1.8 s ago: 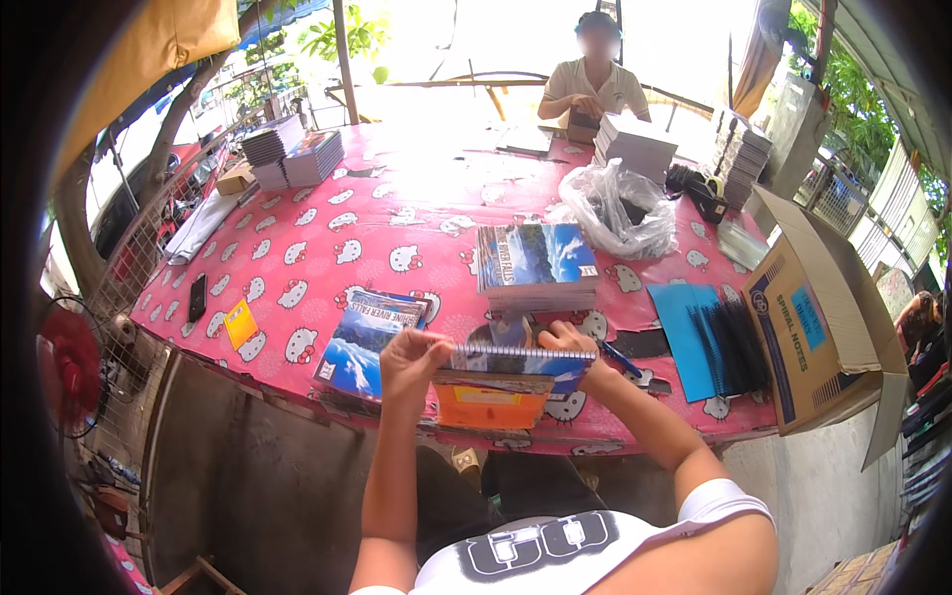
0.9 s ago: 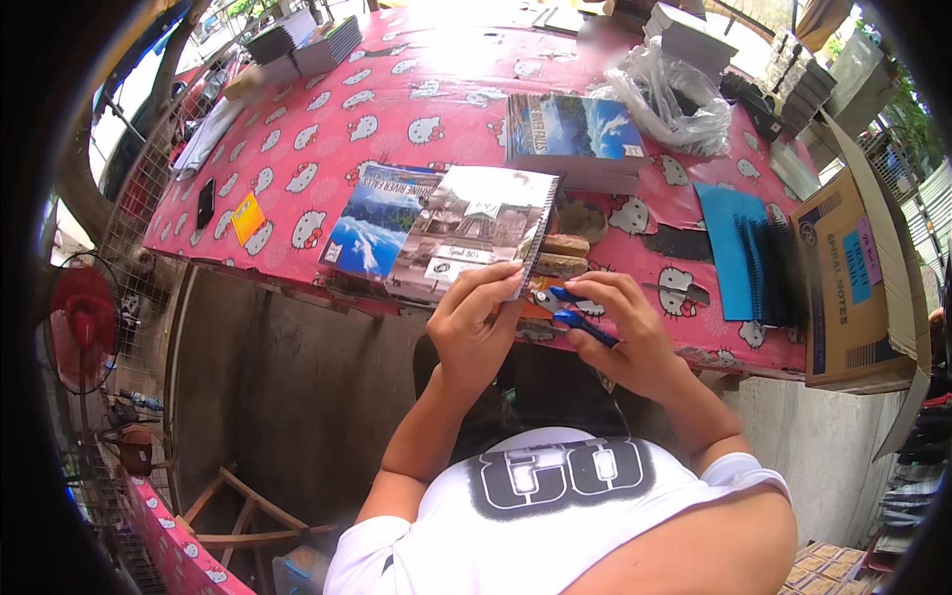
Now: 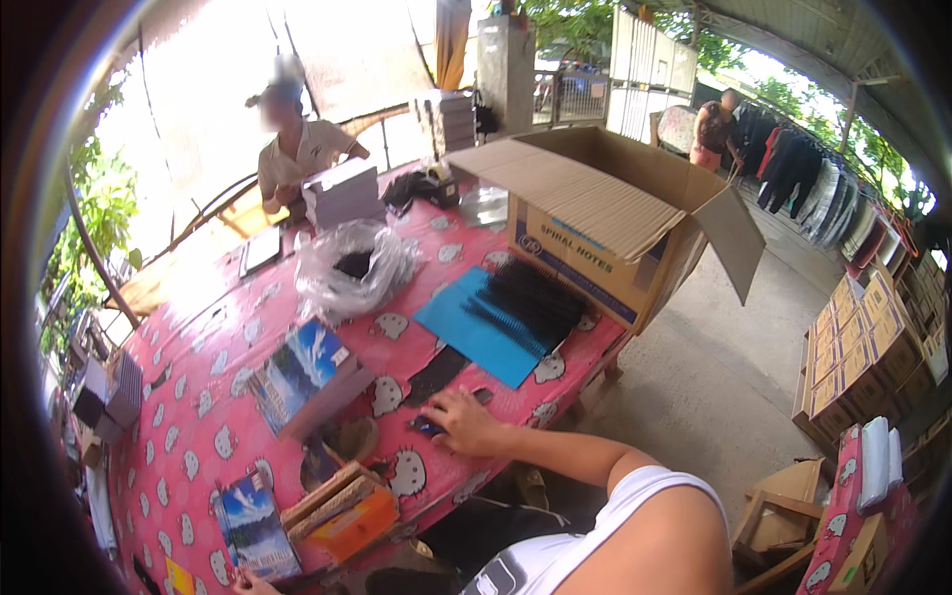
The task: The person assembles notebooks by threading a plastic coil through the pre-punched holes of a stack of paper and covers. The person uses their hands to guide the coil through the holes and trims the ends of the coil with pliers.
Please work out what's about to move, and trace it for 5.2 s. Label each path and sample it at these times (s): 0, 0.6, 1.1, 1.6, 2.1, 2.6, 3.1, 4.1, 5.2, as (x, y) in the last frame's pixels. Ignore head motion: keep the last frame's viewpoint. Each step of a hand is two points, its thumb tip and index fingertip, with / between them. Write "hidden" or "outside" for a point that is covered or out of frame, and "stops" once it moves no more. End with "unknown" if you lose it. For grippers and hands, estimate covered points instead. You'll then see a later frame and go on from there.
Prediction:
spiral notebook with waterfall cover: (299, 373) (299, 373) (300, 360) (305, 470) (326, 495) (329, 498) (305, 504) (305, 504) (318, 513)
left hand: (233, 562)/(232, 568) (248, 563)/(242, 559) (233, 553)/(219, 549) (270, 519)/(255, 502) (265, 523)/(233, 516) (248, 513)/(246, 496) (324, 588)/(421, 523) (459, 538)/outside (377, 498)/(366, 492)
right hand: (434, 437)/(423, 406) (329, 326)/(350, 301) (340, 332)/(345, 304) (374, 467)/(354, 434) (384, 495)/(362, 454) (408, 385)/(410, 351) (496, 304)/(498, 303) (543, 259)/(549, 249) (394, 460)/(372, 460)

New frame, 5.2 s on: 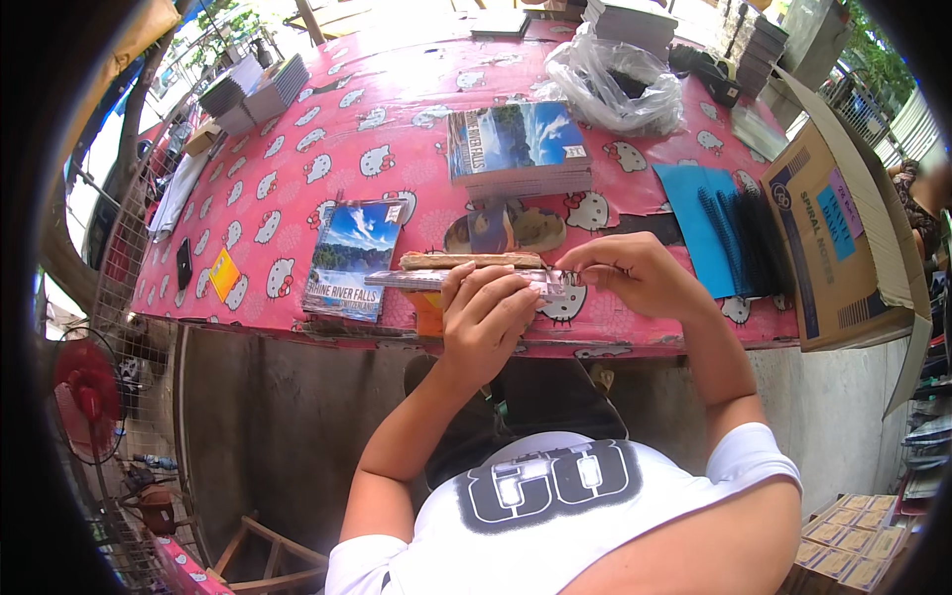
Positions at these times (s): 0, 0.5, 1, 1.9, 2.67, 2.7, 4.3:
worn sandal with blue strap: (506, 231) (506, 231) (506, 231) (506, 231) (560, 223) (567, 216) (441, 202)
black spiral coil: (595, 274) (590, 271) (589, 253) (565, 270) (573, 265) (570, 263) (473, 249)
left hand: (536, 303)/(532, 290) (541, 281)/(528, 259) (534, 267)/(529, 248) (526, 282)/(521, 260) (523, 277)/(507, 258) (525, 276)/(508, 256) (378, 260)/(378, 244)
right hand: (584, 279)/(566, 263) (589, 273)/(570, 264) (566, 265)/(568, 241) (544, 265)/(548, 252) (581, 230)/(581, 203) (584, 228)/(584, 199) (461, 229)/(438, 198)

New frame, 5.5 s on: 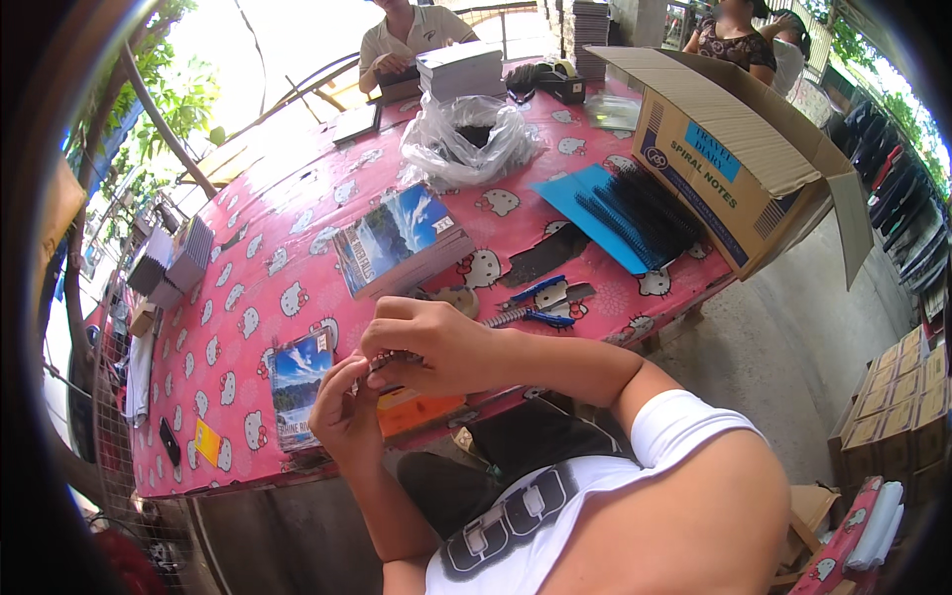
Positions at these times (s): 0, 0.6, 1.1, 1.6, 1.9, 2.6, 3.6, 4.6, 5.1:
spiral notebook with waterfall cover: (416, 364) (364, 355) (300, 396) (291, 390) stops
spiral notebook with waterfall cover: (396, 235) (396, 235) (396, 235) (411, 205) (381, 312) (396, 360) (400, 351) (383, 355) (388, 362)
black spiral coil: (454, 335) (370, 340) (332, 385) hidden hidden hidden hidden hidden hidden
black spiral coil: hidden hidden hidden hidden hidden hidden hidden (471, 296) (485, 316)
left hand: (372, 374)/(359, 357) (283, 397)/(262, 389) (310, 350)/(298, 330) (296, 338)/(269, 326) (325, 357)/(310, 340) (350, 384)/(287, 363) (404, 346)/(359, 314) (460, 332)/(450, 323) (466, 337)/(453, 333)
right hand: (379, 381)/(374, 349) (380, 383)/(350, 287) (452, 201)/(463, 194) (450, 193)/(468, 177) (447, 318)/(436, 287) (469, 367)/(461, 331) (643, 183)/(646, 174) (473, 304)/(471, 296) (490, 314)/(490, 308)

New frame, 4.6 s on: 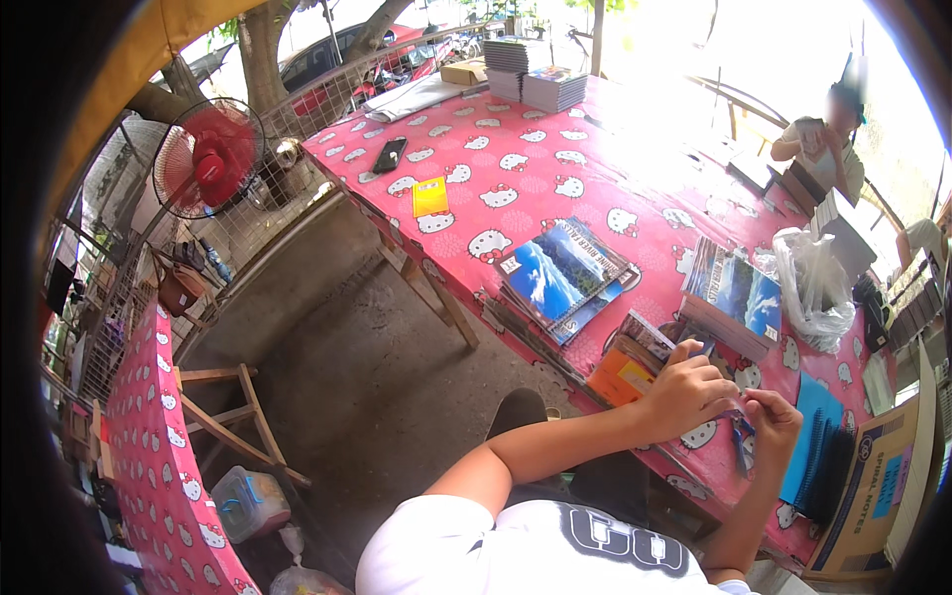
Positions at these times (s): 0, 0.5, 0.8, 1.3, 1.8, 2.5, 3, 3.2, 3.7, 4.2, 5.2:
spiral notebook with waterfall cover: (672, 353) (667, 360) (659, 364) (667, 374) (666, 387) (665, 370) (672, 374) (675, 373) stops
worn sandal with blue strap: (695, 357) (695, 357) (695, 357) (695, 357) (695, 357) (695, 357) (697, 358) (696, 342) (746, 389) (719, 352) (733, 318)
black spiral coil: (748, 396) (740, 416) (734, 427) (740, 427) (738, 431) (733, 411) (742, 428) (749, 426) (728, 422) (719, 396) (702, 366)
left hand: (729, 408)/(731, 396) (727, 415)/(725, 403) (725, 421)/(724, 408) (723, 419)/(731, 404) (710, 427)/(728, 411) (709, 406)/(724, 396) (702, 411)/(713, 392) (709, 405)/(713, 381) (714, 399)/(713, 364) (683, 375)/(676, 351) (646, 336)/(643, 302)
right hand: (745, 401)/(747, 395) (745, 420)/(747, 416) (740, 431)/(742, 419) (740, 432)/(745, 418) (747, 429)/(751, 420) (732, 414)/(741, 408) (722, 393)/(727, 373) (709, 388)/(720, 370) (738, 395)/(743, 372) (725, 376)/(725, 359) (705, 349)/(703, 318)

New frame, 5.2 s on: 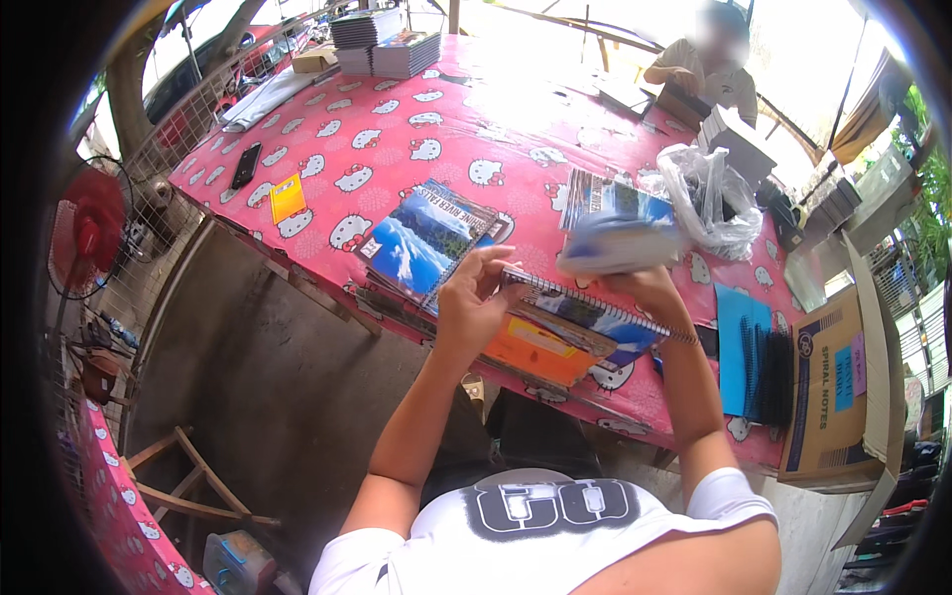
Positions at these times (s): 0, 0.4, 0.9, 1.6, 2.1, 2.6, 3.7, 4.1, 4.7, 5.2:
spiral notebook with waterfall cover: (577, 315) (580, 317) (515, 251) (520, 292) (422, 241) (439, 239) stops
spiral notebook with waterfall cover: (617, 204) (617, 204) (617, 204) (617, 204) (617, 204) (667, 227) (567, 314) (559, 319) (560, 329) (563, 316)
blue-handled pliers: hidden hidden (659, 367) (591, 411) (661, 379) stops
worn sandal with blue strap: (622, 245) (560, 265) (592, 295) stops
black spiral coil: (598, 303) (596, 303) (562, 242) (587, 312) hidden hidden hidden hidden hidden hidden
black spiral coil: hidden hidden hidden hidden hidden hidden hidden (660, 341) (645, 370) (654, 344)
left hand: (525, 287)/(514, 252) (509, 290)/(509, 261) (510, 359)/(469, 364) (554, 363)/(562, 355) (363, 238)/(346, 245) (493, 232)/(448, 192) (627, 329)/(625, 317) (617, 347)/(618, 333) (608, 372)/(610, 358) (621, 339)/(619, 330)
right hand: (596, 285)/(586, 253) (579, 299)/(578, 272) (645, 377)/(666, 344) (592, 392)/(568, 389) (652, 337)/(669, 319) (699, 242)/(719, 236) (761, 331)/(762, 329) (654, 355)/(653, 333) (639, 377)/(638, 365) (645, 349)/(655, 330)

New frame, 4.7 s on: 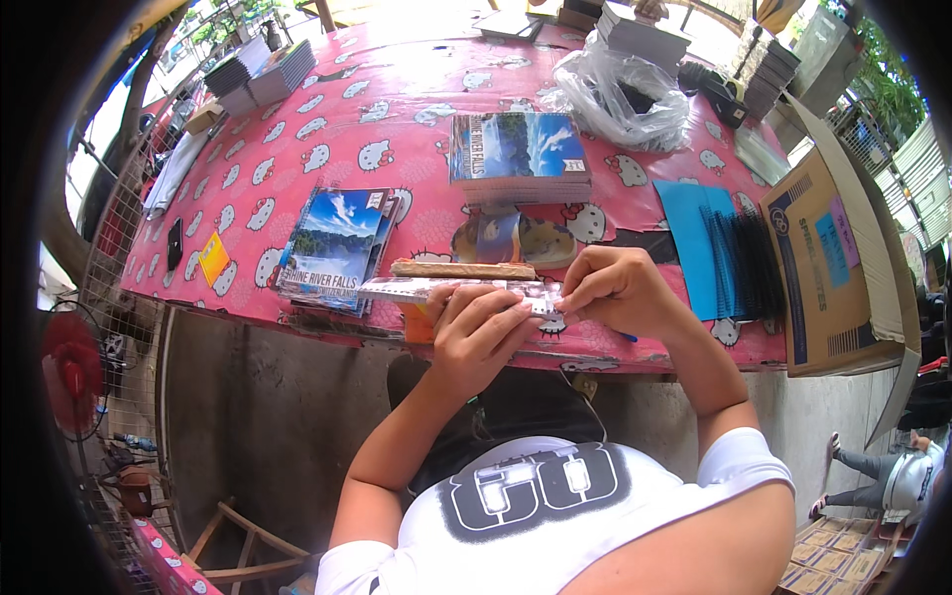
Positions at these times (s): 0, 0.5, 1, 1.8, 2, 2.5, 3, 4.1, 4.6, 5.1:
spiral notebook with waterfall cover: (461, 293) (458, 280) (421, 290) (440, 289) (441, 285) (448, 275) (467, 263) (460, 270) (322, 210) (411, 284)
blue-handled pliers: (607, 307) (607, 307) (607, 307) (607, 307) (607, 307) (607, 307) (607, 307) hidden (614, 299) (536, 347)
worn sandal with blue strap: (513, 241) (513, 241) (513, 241) (570, 231) (581, 227) (514, 222) (499, 190) (445, 224) (524, 242) (524, 242)
black spiral coil: (573, 306) (573, 275) (571, 268) (585, 272) (582, 268) (539, 259) (515, 257) (460, 256) (337, 185) (477, 272)
left hand: (531, 321)/(524, 306) (531, 282)/(523, 274) (534, 281)/(529, 277) (530, 290)/(513, 267) (526, 282)/(504, 251) (476, 272)/(450, 252) (427, 269)/(399, 248) (353, 262)/(363, 250) (339, 379)/(302, 383) (468, 323)/(462, 315)
right hand: (569, 316)/(560, 305) (564, 283)/(569, 260) (559, 275)/(564, 256) (580, 242)/(569, 214) (573, 242)/(558, 212) (545, 245)/(523, 213) (488, 238)/(461, 200) (473, 247)/(467, 219) (597, 320)/(620, 275) (538, 358)/(541, 312)

